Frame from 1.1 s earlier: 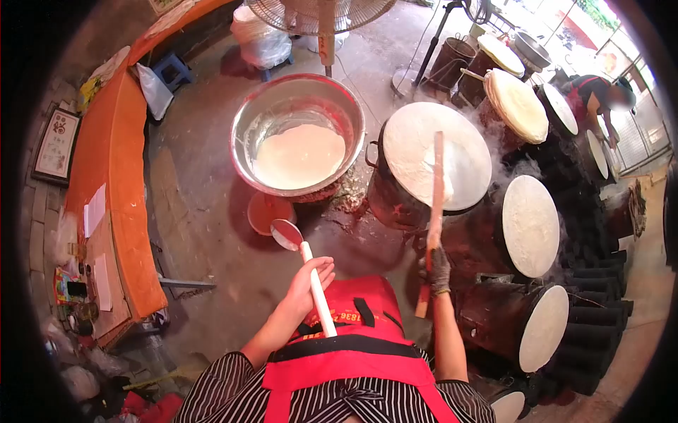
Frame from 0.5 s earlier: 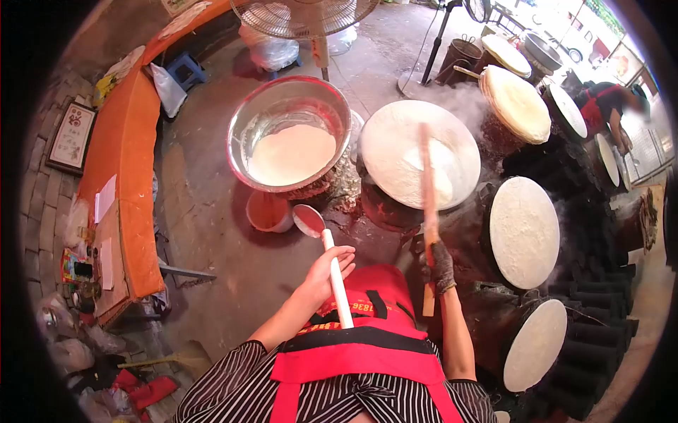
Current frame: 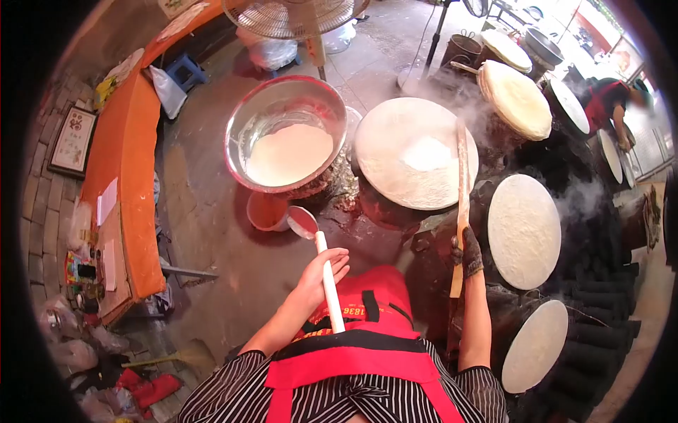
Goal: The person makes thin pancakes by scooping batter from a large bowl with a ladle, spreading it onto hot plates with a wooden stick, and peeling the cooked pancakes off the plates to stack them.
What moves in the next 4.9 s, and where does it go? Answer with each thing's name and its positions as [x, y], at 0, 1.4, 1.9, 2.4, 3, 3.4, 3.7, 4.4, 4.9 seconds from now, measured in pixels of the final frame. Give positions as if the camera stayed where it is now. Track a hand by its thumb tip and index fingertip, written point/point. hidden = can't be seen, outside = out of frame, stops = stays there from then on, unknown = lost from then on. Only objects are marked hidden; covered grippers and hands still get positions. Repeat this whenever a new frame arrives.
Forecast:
metal ladle with white handle: [323, 252] [307, 235] [318, 244] [331, 244] [339, 228] [340, 213] [347, 186] [342, 165] [283, 185]
long flat wooden spreading stick: [463, 209] [420, 179] [442, 178] [424, 181] [454, 205] [430, 205] [422, 201] [399, 197] [420, 233]
left hand: [338, 249]/[342, 250] [314, 239]/[313, 241] [326, 247]/[326, 247] [339, 248]/[339, 249] [349, 232]/[348, 234] [349, 221]/[347, 222] [356, 193]/[352, 192] [352, 166]/[351, 168] [292, 188]/[291, 191]
right hand: [467, 228]/[457, 228] [421, 200]/[430, 193] [438, 205]/[441, 194] [437, 207]/[439, 194] [454, 258]/[460, 244] [422, 253]/[431, 242] [410, 245]/[419, 232] [383, 243]/[390, 227] [399, 267]/[413, 258]

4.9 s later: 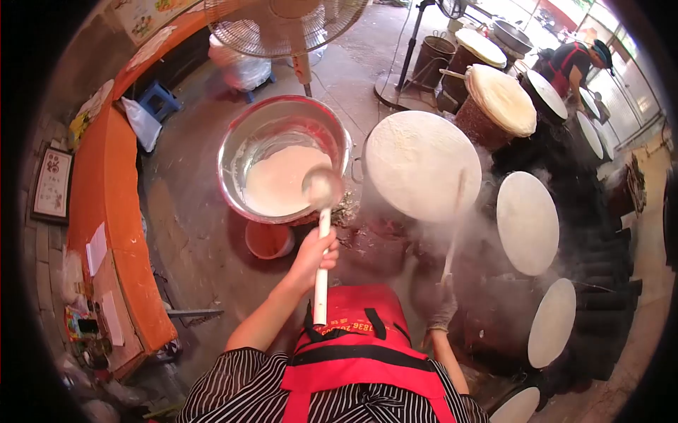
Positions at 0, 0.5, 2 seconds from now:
metal ladle with white handle: [324, 231] [321, 257] [341, 145]
long flat wooden spreading stick: [451, 252] [442, 256] [436, 195]
left hand: [335, 233]/[334, 236] [328, 260]/[326, 262] [343, 153]/[343, 151]
right hand: [437, 287]/[448, 275] [438, 310]/[450, 296] [408, 222]/[410, 217]

